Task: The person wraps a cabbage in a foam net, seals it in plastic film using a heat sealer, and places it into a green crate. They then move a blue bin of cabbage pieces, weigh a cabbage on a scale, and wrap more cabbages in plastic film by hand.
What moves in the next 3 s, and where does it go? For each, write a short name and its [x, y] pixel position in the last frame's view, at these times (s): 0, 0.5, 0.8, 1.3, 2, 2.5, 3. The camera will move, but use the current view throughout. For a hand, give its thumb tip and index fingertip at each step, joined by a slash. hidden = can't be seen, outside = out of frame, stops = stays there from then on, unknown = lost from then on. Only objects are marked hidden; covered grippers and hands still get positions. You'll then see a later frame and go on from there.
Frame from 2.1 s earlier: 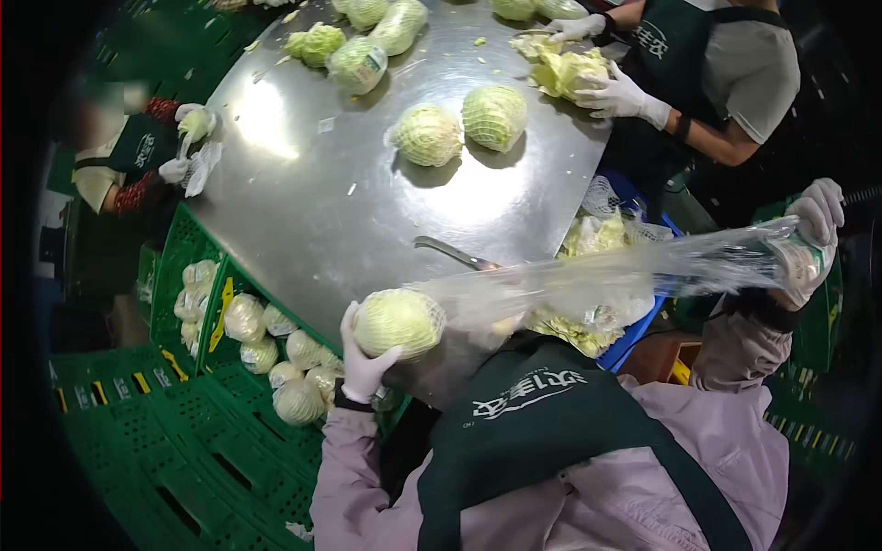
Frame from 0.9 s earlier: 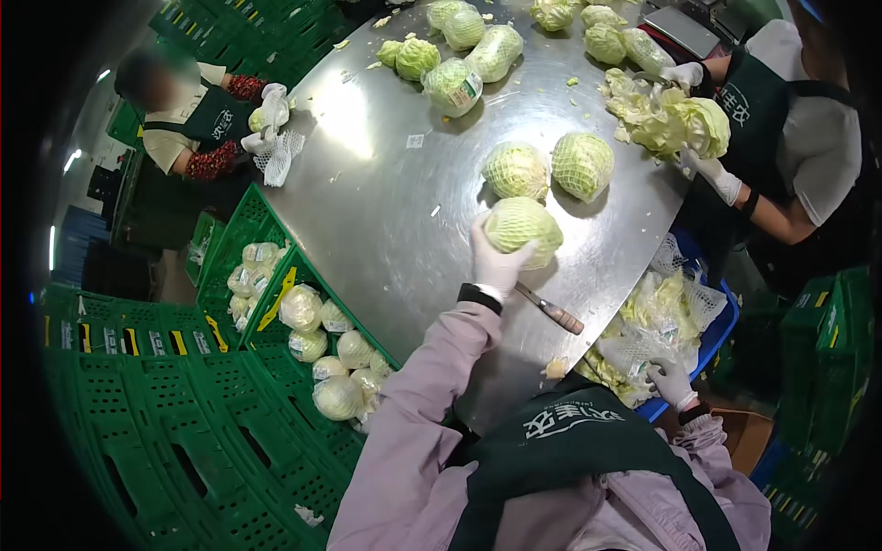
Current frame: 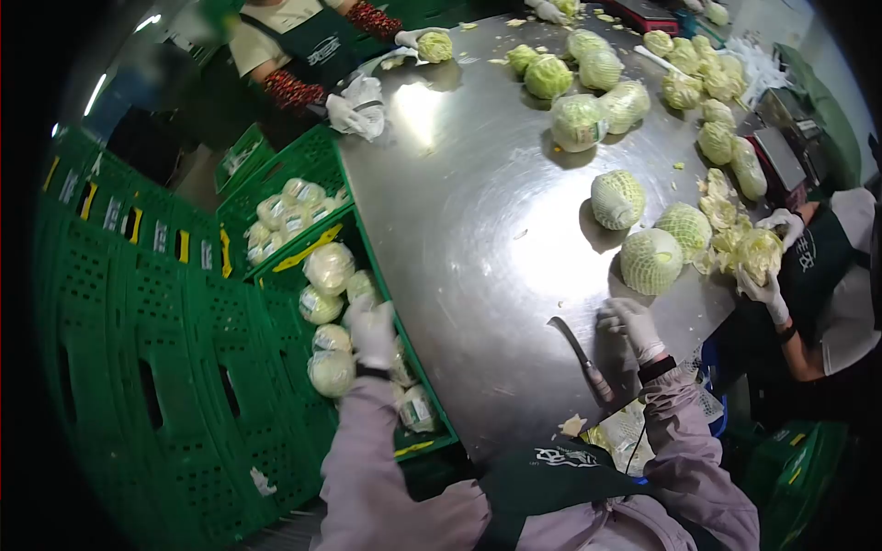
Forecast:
large cabbage in white foam net: [577, 123] [574, 120] [553, 147] [520, 269] [530, 409] [515, 392] [557, 460]
clear plastic film with label: [580, 124] [575, 121] [553, 148] [520, 269] [529, 408] [522, 396] [534, 414]
left hand: [395, 306]/[379, 291] [453, 247]/[443, 231] [488, 195]/[479, 185] [524, 306]/[479, 253] [523, 403]/[519, 401] [411, 358]/[407, 377] [503, 356]/[494, 367]
right hand: [616, 302]/[610, 295] [574, 102]/[596, 82] [561, 117]/[582, 111] [542, 286]/[558, 254] [561, 412]/[564, 400] [655, 393]/[651, 396] [591, 407]/[601, 373]

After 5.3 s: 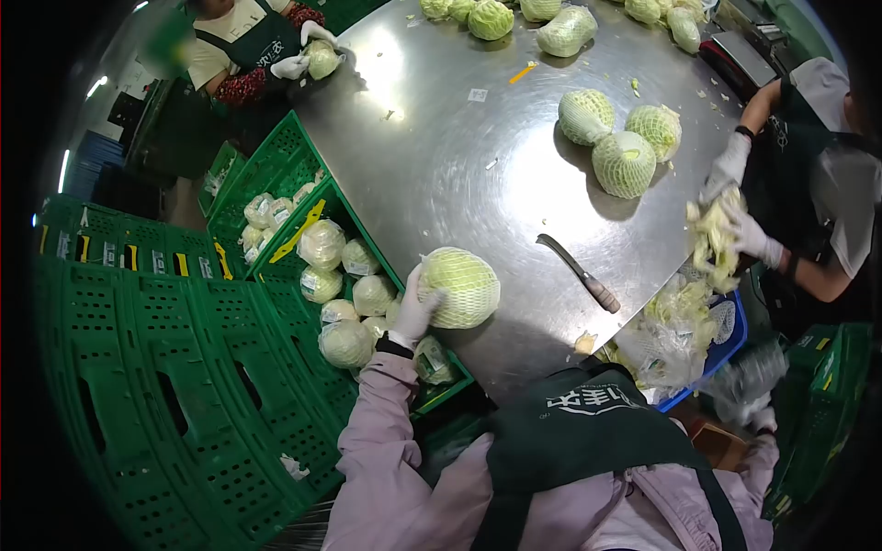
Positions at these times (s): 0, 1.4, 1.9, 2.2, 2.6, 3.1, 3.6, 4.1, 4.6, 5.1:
large cabbage in white foam net: [459, 288] [602, 154] stops
small pale yellow cabbage: [557, 39] [557, 39] [569, 28] [530, 65] [449, 213] [564, 324] [560, 325] [555, 318] [569, 320] [575, 315]
small green cabbage: [577, 23] [577, 23] [578, 19] [544, 43] [484, 175] [597, 290] [593, 287] [586, 282] stops
white foam net with clear film: [566, 32] [566, 32] [574, 24] [537, 55] [466, 194] [579, 306] [578, 303] [572, 299] [578, 297] [581, 297]
curved knife with wooden handle: [580, 273] [580, 273] [580, 273] [580, 273] [590, 293] [665, 359] [604, 330] [626, 351] [620, 271] [620, 271]
left hand: [444, 290]/[430, 263] [548, 59]/[513, 43] [578, 45]/[549, 17] [538, 53]/[536, 59] [445, 209]/[447, 203] [572, 353]/[565, 302] [577, 350]/[542, 301] [571, 342]/[538, 299] [575, 333]/[564, 306] [575, 328]/[569, 315]
right hand: [750, 411]/[756, 406] [645, 194]/[646, 184] [642, 204]/[642, 194] [644, 203]/[643, 194] [603, 317]/[607, 306] [669, 384]/[674, 364] [619, 357]/[615, 327] [632, 362]/[631, 336] [586, 313]/[584, 269] [586, 291]/[574, 249]

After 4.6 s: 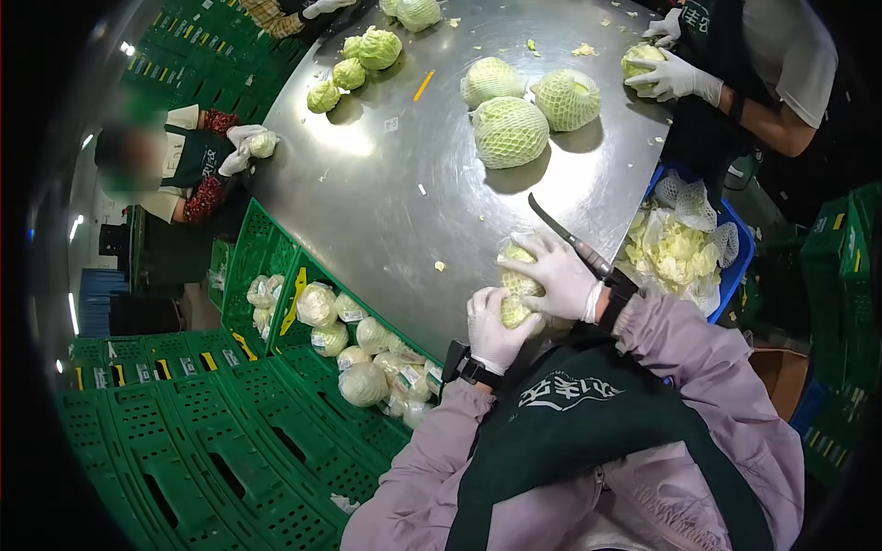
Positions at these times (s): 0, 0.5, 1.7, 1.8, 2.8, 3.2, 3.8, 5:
small pale yellow cabbage: [518, 307] [519, 301] [497, 333] [500, 330] [499, 340] [482, 339] [454, 361] [495, 357]
small green cabbage: [522, 262] [515, 261] [516, 280] [519, 277] [480, 277] [508, 260] [519, 270] [513, 294]
white foam net with clear film: [520, 282] [522, 282] [512, 301] [515, 297] [498, 300] [533, 301] [541, 304] [556, 317]
left hand: [531, 317]/[508, 296] [523, 314]/[510, 305] [515, 366]/[502, 368] [519, 367]/[506, 369] [491, 325]/[514, 313] [460, 351]/[484, 315] [435, 334]/[459, 321] [505, 259]/[507, 254]
right hand: [528, 297]/[507, 257] [524, 275]/[499, 239] [533, 301]/[553, 279] [531, 327]/[550, 333] [516, 306]/[516, 318] [539, 255]/[521, 259] [546, 271]/[542, 279] [529, 278]/[544, 284]

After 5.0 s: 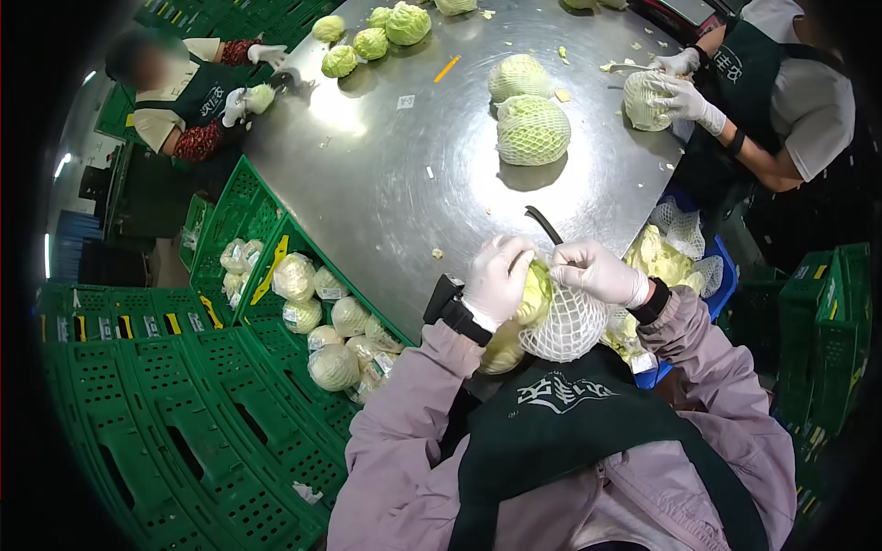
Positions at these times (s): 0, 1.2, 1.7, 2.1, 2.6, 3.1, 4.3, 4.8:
small pale yellow cabbage: [499, 350] [499, 350] [499, 350] [496, 349] [494, 348] [491, 347] [613, 111] [611, 133]
small green cabbage: [532, 291] [524, 277] [525, 288] [512, 346] [517, 361] [417, 278] [580, 73] [577, 81]
white foam net with clear film: [564, 320] [570, 316] [569, 305] [606, 307] [677, 259] stops
left hand: [526, 255]/[529, 249] [495, 279]/[533, 238] [493, 310]/[522, 258] [443, 305]/[531, 317] [477, 334]/[544, 318] [372, 285]/[418, 261] [592, 90]/[568, 50] [591, 100]/[575, 71]
right hand: [550, 276]/[562, 285] [609, 287]/[564, 273] [583, 263]/[579, 272] [676, 286]/[667, 281] [732, 274]/[752, 248] [501, 373]/[484, 309] [621, 103]/[614, 103] [615, 133]/[633, 126]

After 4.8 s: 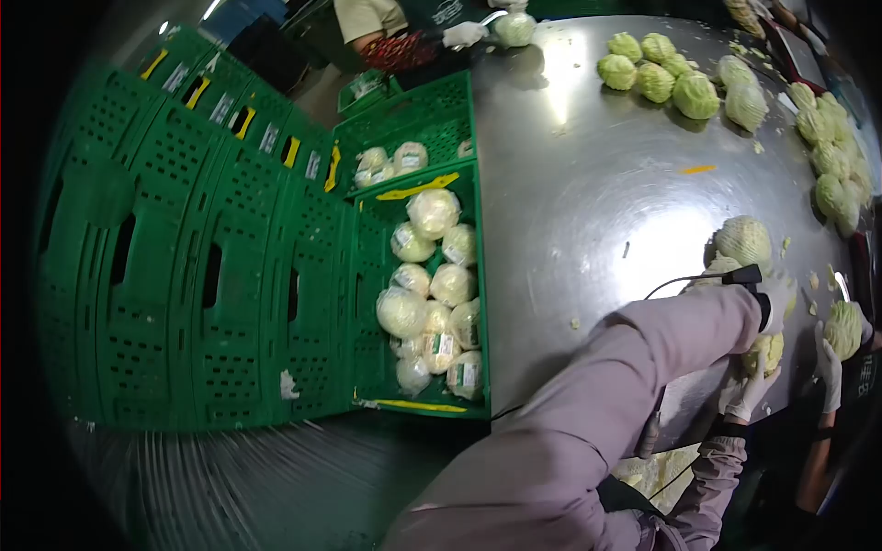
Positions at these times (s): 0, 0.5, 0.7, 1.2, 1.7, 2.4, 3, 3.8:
curved knife with wooden handle: [652, 424] [654, 402] [657, 404] [662, 400] [647, 401] [605, 366] [630, 407] [621, 405]
large pale cabbage: [401, 311] [395, 307] [401, 306] [423, 320] [434, 321] [528, 340] [585, 400] [584, 382]
clear plastic film with label: [401, 311] [395, 307] [401, 306] [422, 321] [433, 321] [526, 340] [585, 401] [585, 384]
left hand: [777, 323]/[788, 287] [419, 303]/[373, 282] [413, 311]/[371, 302] [410, 319]/[377, 316] [404, 322]/[418, 319] [497, 359]/[496, 305] [565, 407]/[570, 373] [587, 401]/[583, 397]
right hand: [765, 357]/[777, 359] [651, 418]/[678, 400] [649, 423]/[670, 403] [660, 421]/[671, 402] [637, 425]/[640, 410] [565, 394]/[587, 367] [597, 439]/[620, 406] [600, 441]/[615, 427]

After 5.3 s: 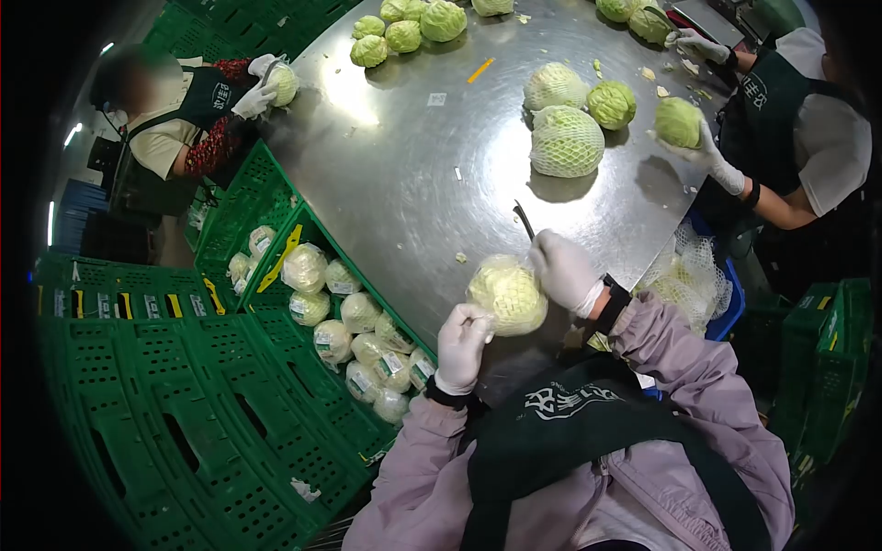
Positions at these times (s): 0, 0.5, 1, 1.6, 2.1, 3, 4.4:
large pale cabbage: [507, 295] [509, 335] [513, 330] [534, 336] [627, 237] [628, 140] [617, 137]
clear plastic film with label: [507, 295] [549, 307] [531, 365] [671, 319] hidden hidden hidden
film-wrapped cabbage with label: [425, 369] [425, 369] [425, 369] [425, 369] [425, 369] hidden [408, 346]
left hand: [485, 319]/[484, 319] [420, 340]/[422, 346] [495, 357]/[476, 321] [523, 346]/[502, 305] [613, 275]/[588, 221] [387, 254]/[379, 242] [401, 371]/[385, 325]
right hand: [534, 253]/[539, 252] [584, 245]/[571, 245] [516, 370]/[519, 387] [712, 296]/[713, 286] [664, 231]/[634, 224] [652, 150]/[657, 139] [541, 285]/[538, 257]

